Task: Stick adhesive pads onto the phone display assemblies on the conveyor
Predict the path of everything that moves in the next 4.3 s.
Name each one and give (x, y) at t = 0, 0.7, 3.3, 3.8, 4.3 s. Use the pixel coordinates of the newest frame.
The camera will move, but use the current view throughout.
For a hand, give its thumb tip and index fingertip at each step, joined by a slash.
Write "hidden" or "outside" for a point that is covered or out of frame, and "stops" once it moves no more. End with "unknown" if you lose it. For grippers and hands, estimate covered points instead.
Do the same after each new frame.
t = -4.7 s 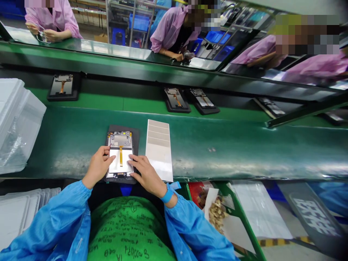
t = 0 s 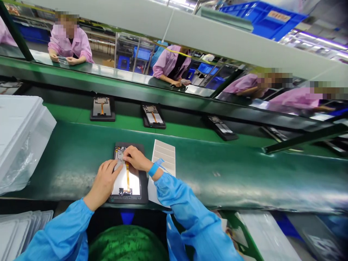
flat white battery: hidden hidden hidden outside (71, 195)
left hand: (114, 175)/(123, 166) (118, 170)/(125, 162) outside outside (59, 197)/(61, 173)

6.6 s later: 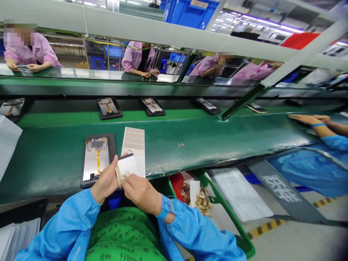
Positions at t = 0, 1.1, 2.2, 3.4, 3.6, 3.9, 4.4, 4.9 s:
phone display assembly on black pad: (98, 159) (98, 159) (98, 159) (98, 159) (98, 159) (98, 159) (98, 157) (101, 143)
flat white battery: (127, 168) (105, 178) (80, 166) (96, 160) (96, 160) (96, 161) (97, 164) (100, 146)
thin grey adhesive pad: (97, 144) (97, 144) (97, 144) (97, 144) (97, 144) (97, 144) (97, 144) (98, 128)
left hand: (121, 156)/(129, 153) (95, 165)/(99, 161) (78, 162)/(78, 157) (94, 157)/(91, 152) (94, 158)/(91, 152) (93, 159)/(91, 151) (92, 160)/(83, 152) (93, 141)/(84, 136)
right hand: (125, 183)/(124, 187) (114, 173)/(109, 170) (103, 146)/(100, 148) (108, 163)/(103, 158) (107, 165)/(102, 159) (108, 166)/(103, 161) (110, 167)/(107, 158) (129, 154)/(126, 143)

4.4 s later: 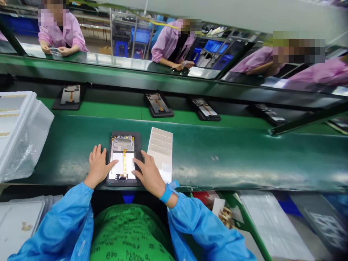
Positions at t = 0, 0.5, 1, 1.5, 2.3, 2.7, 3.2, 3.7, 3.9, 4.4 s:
phone display assembly on black pad: (123, 158) (130, 145) (137, 98) (139, 103) stops
phone display assembly on black pad: (158, 104) (158, 104) (158, 104) (164, 111) (118, 161) stops
flat white battery: (122, 165) (129, 149) (134, 124) (138, 105) stops
thin grey adhesive pad: (124, 144) (125, 126) hidden hidden hidden hidden hidden hidden hidden hidden
thin grey adhesive pad: hidden hidden hidden hidden (170, 158) (170, 158) (170, 158) (169, 168) (155, 161) (113, 145)
left hand: (116, 159)/(107, 148) (121, 141)/(110, 132) (141, 99)/(136, 94) (161, 110)/(155, 102) (145, 188)/(155, 177) (163, 198)/(169, 185) (159, 196)/(168, 184) (162, 199)/(169, 183) (154, 199)/(163, 187) (104, 166)/(112, 159)
right hand: (135, 171)/(132, 160) (159, 163)/(156, 149) (184, 114)/(185, 111) (178, 120)/(177, 119) (194, 188)/(190, 184) (169, 170)/(166, 165) (168, 171)/(165, 163) (173, 164)/(172, 166) (152, 159)/(157, 155) (116, 150)/(118, 147)

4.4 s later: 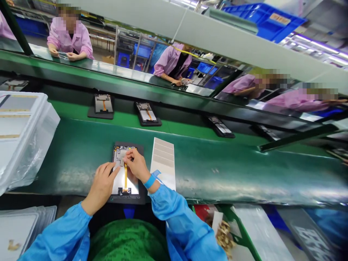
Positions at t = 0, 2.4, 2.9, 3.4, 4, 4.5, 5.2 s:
flat white battery: hidden hidden (1, 132) (77, 148) (157, 198) (170, 212) (178, 200)
tan adhesive backing strip: hidden hidden hidden (90, 132) (168, 192) (189, 194) hidden
tan adhesive backing strip: hidden hidden hidden (71, 168) (147, 206) (157, 219) (171, 209)
left hand: (112, 176)/(120, 168) (114, 105)/(106, 101) outside (73, 150)/(62, 138) (154, 186)/(153, 181) (171, 198)/(166, 185) (180, 188)/(175, 179)

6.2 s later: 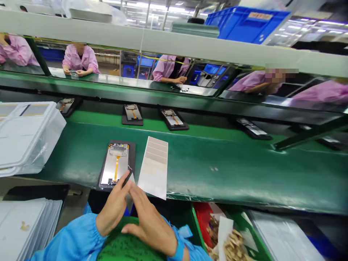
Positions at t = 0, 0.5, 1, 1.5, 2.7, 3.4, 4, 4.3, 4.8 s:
flat white battery: (129, 185) (116, 185) (89, 177) (108, 171) (115, 168) stops
left hand: (130, 180)/(131, 171) (108, 171)/(110, 168) (87, 166)/(86, 162) (105, 162)/(104, 159) (113, 161)/(109, 157) (111, 163)/(109, 157) (111, 163)/(109, 158) (111, 163)/(110, 158) (111, 164)/(106, 157)
right hand: (129, 217)/(131, 186) (125, 187)/(127, 169) (120, 162)/(116, 160) (127, 155)/(122, 154) (129, 180)/(125, 171) (127, 179)/(122, 169) (127, 180)/(122, 168) (126, 179)/(121, 170) (129, 181)/(122, 172)

